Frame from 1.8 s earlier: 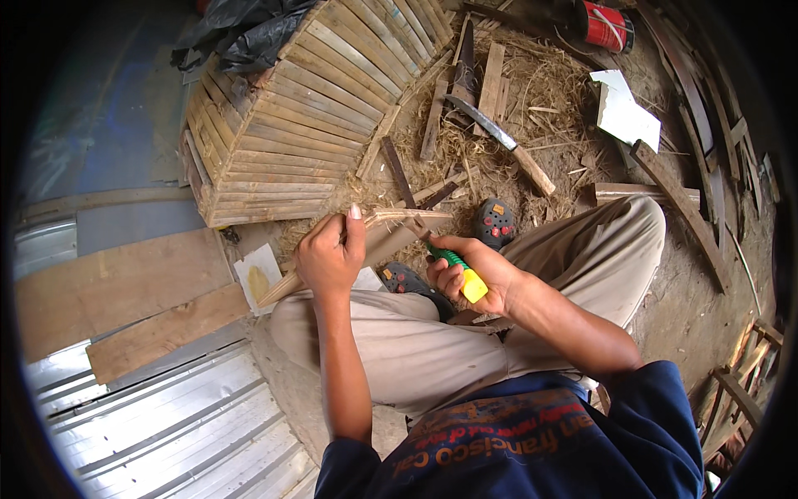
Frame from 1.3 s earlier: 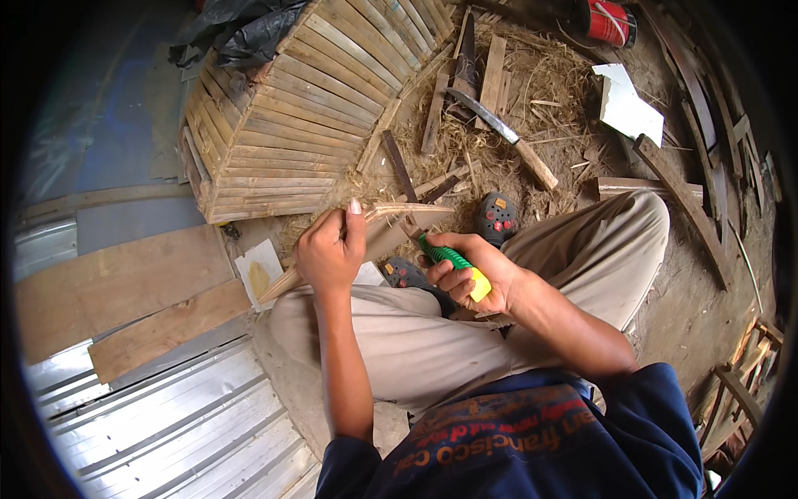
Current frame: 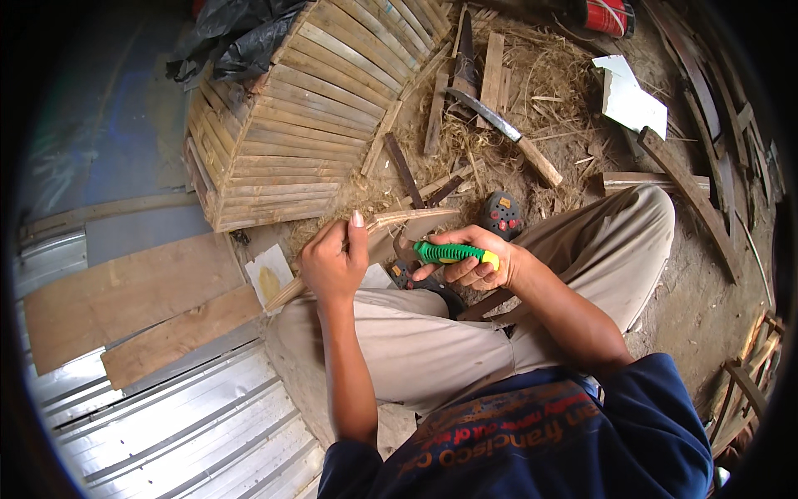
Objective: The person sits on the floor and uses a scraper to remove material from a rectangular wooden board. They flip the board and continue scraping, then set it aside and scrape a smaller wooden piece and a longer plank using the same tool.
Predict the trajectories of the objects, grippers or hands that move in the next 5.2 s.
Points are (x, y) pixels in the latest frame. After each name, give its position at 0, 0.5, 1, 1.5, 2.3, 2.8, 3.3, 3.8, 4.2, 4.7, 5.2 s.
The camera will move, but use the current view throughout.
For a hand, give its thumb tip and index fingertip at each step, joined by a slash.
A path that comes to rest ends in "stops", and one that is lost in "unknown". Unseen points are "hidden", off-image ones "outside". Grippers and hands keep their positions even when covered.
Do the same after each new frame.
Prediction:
claw hammer with green and yellow handle: (439, 253) (447, 244) (445, 242) (441, 242) (441, 245) (443, 230) (441, 234) (437, 222) (438, 226) (420, 224) (424, 233)
left hand: (355, 215)/(352, 230) (356, 215)/(354, 230) (356, 214)/(355, 230) (357, 215)/(356, 230) (363, 214)/(358, 236) (367, 216)/(360, 239) (371, 215)/(362, 240) (359, 196)/(354, 221) (354, 196)/(354, 215) (346, 181)/(346, 200) (343, 181)/(344, 201)
right hand: (435, 236)/(415, 279) (435, 241)/(436, 261) (433, 261)/(440, 259) (428, 252)/(438, 245) (455, 259)/(431, 222) (459, 238)/(456, 210) (455, 246)/(466, 225) (442, 232)/(454, 218) (431, 239)/(451, 236) (419, 234)/(425, 229) (422, 245)/(426, 229)

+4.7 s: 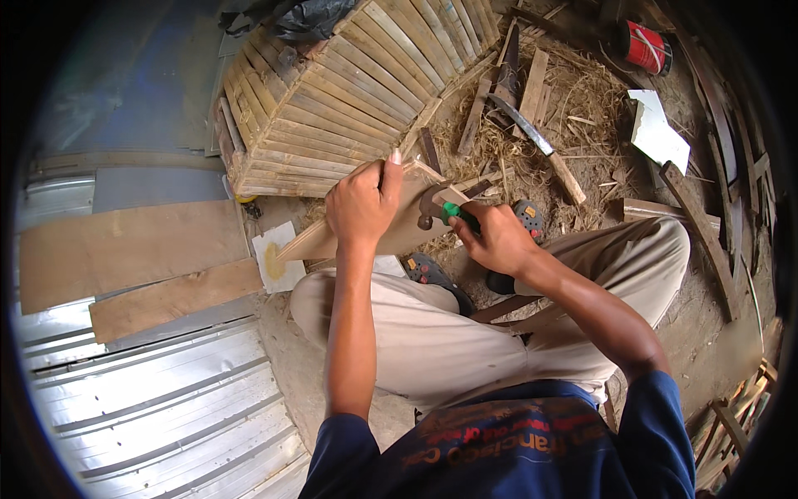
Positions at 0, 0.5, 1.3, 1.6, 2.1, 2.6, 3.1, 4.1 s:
claw hammer with green and yellow handle: (456, 213) (459, 223) (467, 220) (479, 238) (499, 233) (477, 240) (464, 246) (453, 241)
rectangular plywood board: (393, 222) (400, 212) (403, 223) (403, 215) (407, 216) (400, 218) (404, 214) (353, 239)
left hand: (394, 156)/(387, 177) (391, 156)/(385, 178) (399, 167)/(391, 191) (393, 157)/(386, 180) (385, 158)/(386, 180) (371, 161)/(388, 169) (374, 167)/(391, 174) (384, 181)/(400, 182)
right hand: (455, 223)/(460, 220) (456, 234)/(461, 220) (469, 232)/(474, 218) (469, 245)/(481, 233) (463, 238)/(468, 224) (472, 251)/(484, 249) (456, 240)/(455, 263) (454, 244)/(450, 253)

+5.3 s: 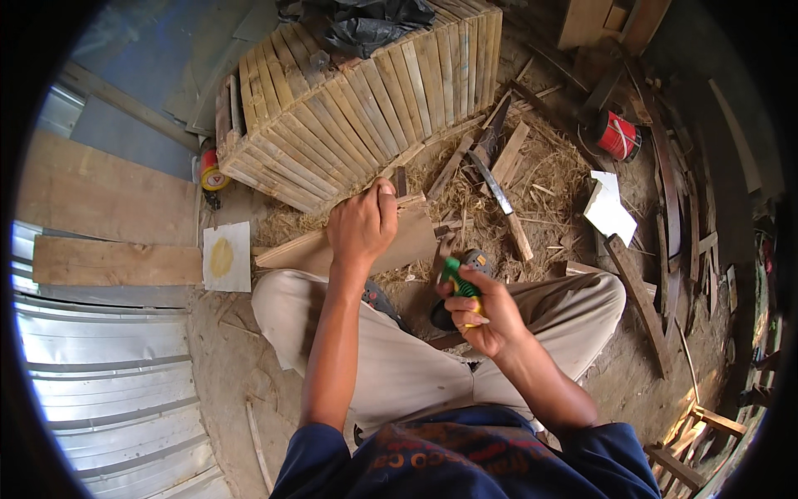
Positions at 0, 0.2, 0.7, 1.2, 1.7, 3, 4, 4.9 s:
claw hammer with green and yellow handle: (456, 277) (435, 271) (474, 192) (462, 201) (463, 210) (497, 258) (517, 240) (517, 240)
rectangular plywood board: (362, 240) (354, 245) (348, 241) (348, 243) (351, 243) (366, 219) (384, 188) (427, 125)
left hand: (384, 187)/(390, 195) (384, 191)/(390, 198) (386, 189)/(391, 196) (389, 194)/(391, 202) (387, 197)/(392, 204) (391, 161)/(369, 159) (229, 183)/(240, 168) (321, 192)/(335, 191)
right hand: (461, 264)/(448, 274) (443, 255)/(434, 264) (440, 194)/(458, 200) (434, 207)/(448, 213) (431, 216)/(446, 219) (479, 255)/(483, 266) (519, 206)/(541, 197) (567, 198)/(541, 191)

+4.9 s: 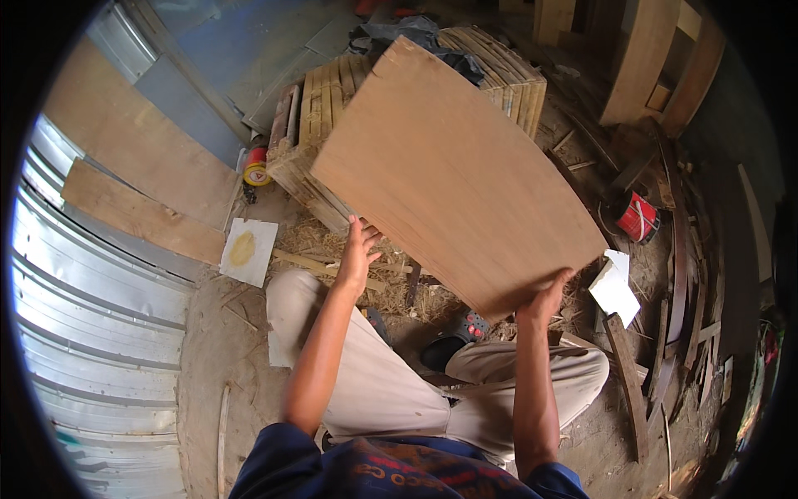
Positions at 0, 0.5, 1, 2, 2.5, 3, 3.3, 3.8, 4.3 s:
rectangular plywood board: (455, 178) (333, 110) (314, 106) stops
long tapered wooden plank: (628, 380) (628, 380) (628, 380) (629, 385) (634, 374) (639, 300) (605, 283) (590, 291) (596, 285)
left hand: (350, 215)/(363, 218) (294, 206)/(295, 206) (376, 212)/(374, 203) (487, 248)/(497, 233) (484, 269)/(493, 254) (573, 170)/(568, 163) (566, 166)/(547, 177) (562, 180)/(553, 182) (437, 211)/(433, 182)
right hand: (569, 269)/(549, 259) (366, 127)/(365, 130) (519, 218)/(515, 221) (603, 345)/(625, 331) (611, 328)/(630, 317) (608, 231)/(614, 216) (642, 267)/(639, 260) (609, 321)/(590, 316) (613, 289)/(614, 271)

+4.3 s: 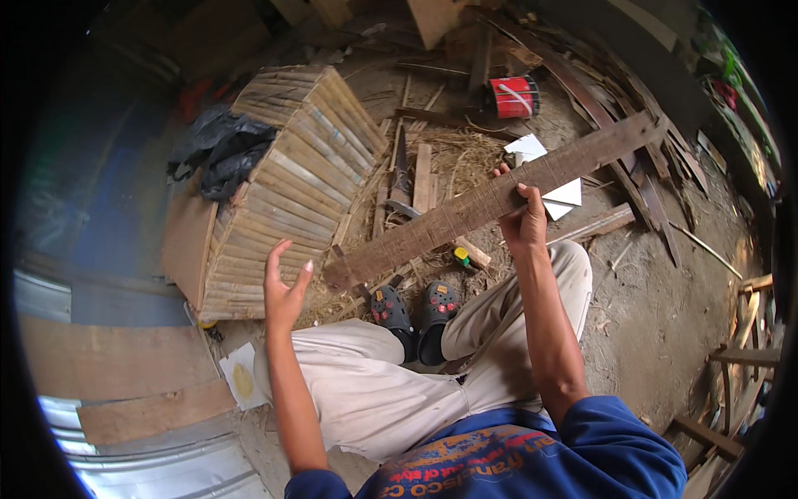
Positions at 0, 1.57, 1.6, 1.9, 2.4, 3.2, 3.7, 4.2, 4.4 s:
claw hammer with green and yellow handle: (464, 258) (460, 270) (455, 270) (412, 323) (406, 335) (404, 335) (394, 335) (400, 333) (414, 333)
long tapered wooden plank: (499, 197) (247, 321) (248, 321) (248, 317) (252, 335) stops
left hand: (310, 261)/(294, 239) (160, 333)/(185, 293) (160, 334)/(185, 294) (158, 329)/(185, 295) (171, 357)/(191, 317) (174, 346)/(194, 316) stops
right hand: (519, 185)/(511, 167) (459, 255)/(463, 245) (456, 258)/(460, 247) (423, 324)/(424, 328) (399, 344)/(403, 348) (396, 343)/(400, 346) (386, 353)/(393, 356) (390, 345)/(399, 351) (406, 333)/(412, 344)

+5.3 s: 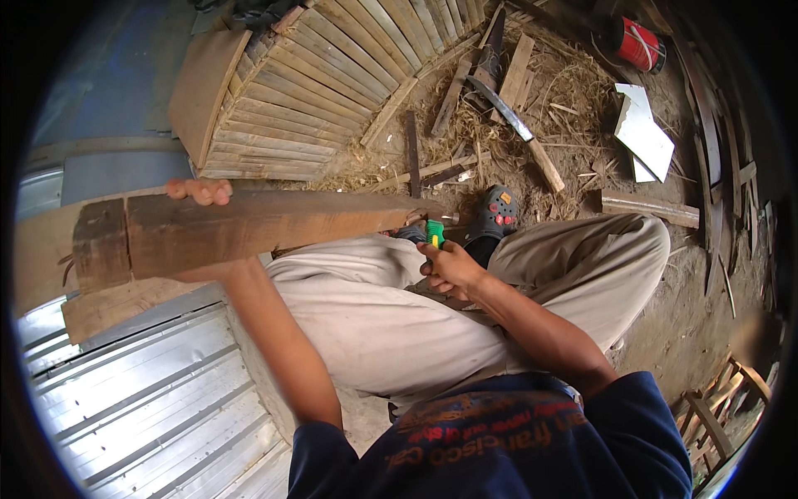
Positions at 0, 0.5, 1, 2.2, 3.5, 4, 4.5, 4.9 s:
claw hammer with green and yellow handle: (435, 237) (477, 230) (433, 240) (431, 242) (433, 236) (435, 236) (438, 220) (435, 208)
long tapered wooden plank: (256, 225) (250, 213) (250, 217) (245, 224) (242, 233) (246, 226) (246, 221) (249, 158)
left hand: (140, 261)/(177, 197) (130, 255)/(175, 178) (128, 261)/(173, 182) (136, 261)/(175, 197) (142, 286)/(172, 207) (145, 256)/(179, 197) (156, 261)/(191, 193) (157, 198)/(175, 135)
right hand: (423, 245)/(429, 251) (451, 228)/(452, 241) (418, 253)/(430, 258) (413, 252)/(423, 254) (437, 255)/(450, 258) (435, 256)/(444, 255) (442, 237)/(446, 239) (450, 223)/(453, 216)

